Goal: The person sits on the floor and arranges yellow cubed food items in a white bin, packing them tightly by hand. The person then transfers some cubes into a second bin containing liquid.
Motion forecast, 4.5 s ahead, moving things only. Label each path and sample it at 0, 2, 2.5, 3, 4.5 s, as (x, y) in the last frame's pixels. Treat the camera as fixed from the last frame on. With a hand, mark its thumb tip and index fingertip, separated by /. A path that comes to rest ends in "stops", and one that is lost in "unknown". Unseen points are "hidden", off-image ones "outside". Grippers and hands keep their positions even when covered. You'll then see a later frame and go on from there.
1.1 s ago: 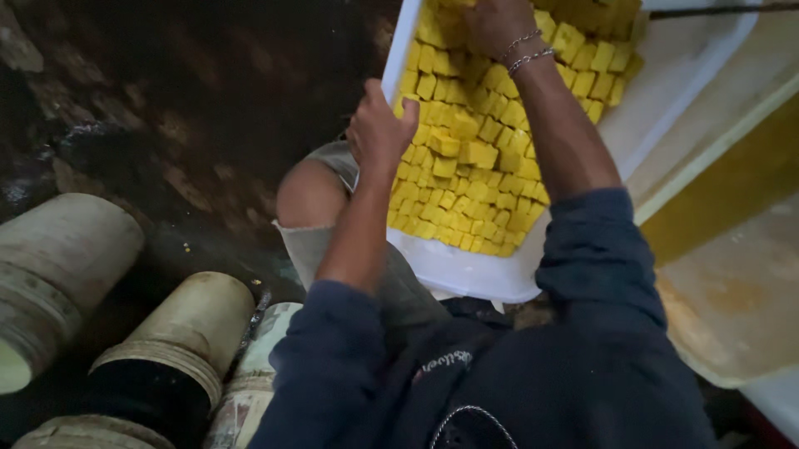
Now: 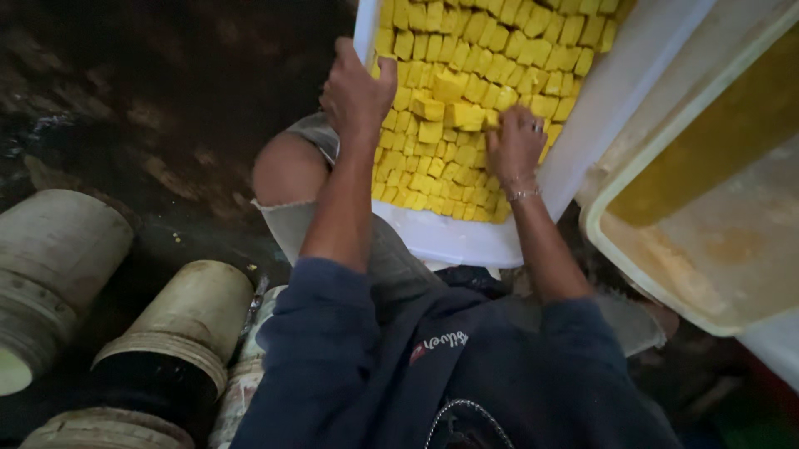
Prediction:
white plastic bin of yellow cubes: (493, 75) (494, 71) (493, 68) (494, 86) (488, 109)
small stack of yellow cubes: (437, 106) (437, 106) (437, 106) (437, 106) (443, 142)

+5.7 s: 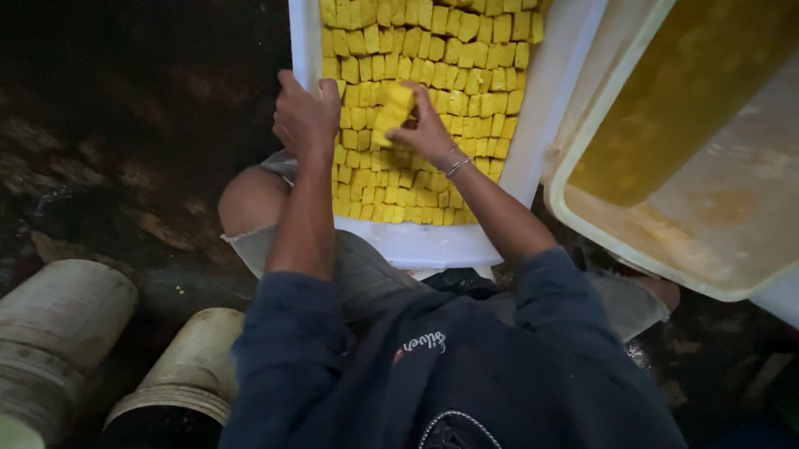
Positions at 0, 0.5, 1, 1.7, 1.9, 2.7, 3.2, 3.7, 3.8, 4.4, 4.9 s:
white plastic bin of yellow cubes: (427, 85) (423, 76) (411, 68) (420, 71) (423, 86) (424, 75) (423, 73) (439, 72) (447, 76) (437, 82) (528, 98)
left hand: (323, 81)/(297, 84) (325, 82)/(298, 84) (325, 82)/(300, 82) (327, 81)/(304, 82) (328, 83)/(298, 80) (326, 83)/(302, 84) (328, 82)/(305, 86) (322, 86)/(296, 90) (326, 86)/(299, 88) (318, 88)/(287, 85) (466, 137)/(457, 105)

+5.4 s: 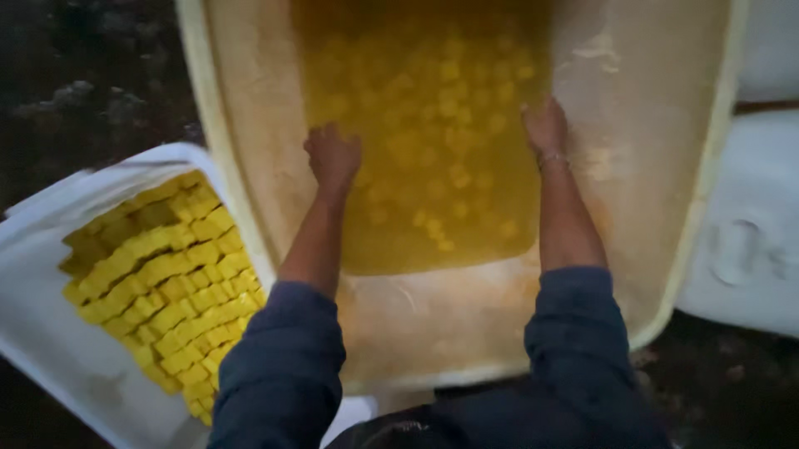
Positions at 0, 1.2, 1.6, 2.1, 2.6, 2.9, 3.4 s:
handful of yellow cubes: hidden (435, 185) (411, 239) (400, 277) (392, 289) (391, 284) (390, 279)
left hand: (355, 142)/(331, 130) (429, 158)/(416, 160) (409, 212)/(391, 214) (411, 247)/(393, 241) (404, 259)/(385, 256) (409, 253)/(390, 249) (412, 252)/(393, 253)
right hand: (523, 109)/(540, 95) (446, 172)/(453, 166) (425, 231)/(422, 229) (419, 264)/(405, 269) (403, 276)/(391, 276) (405, 271)/(389, 268) (403, 263)/(386, 264)

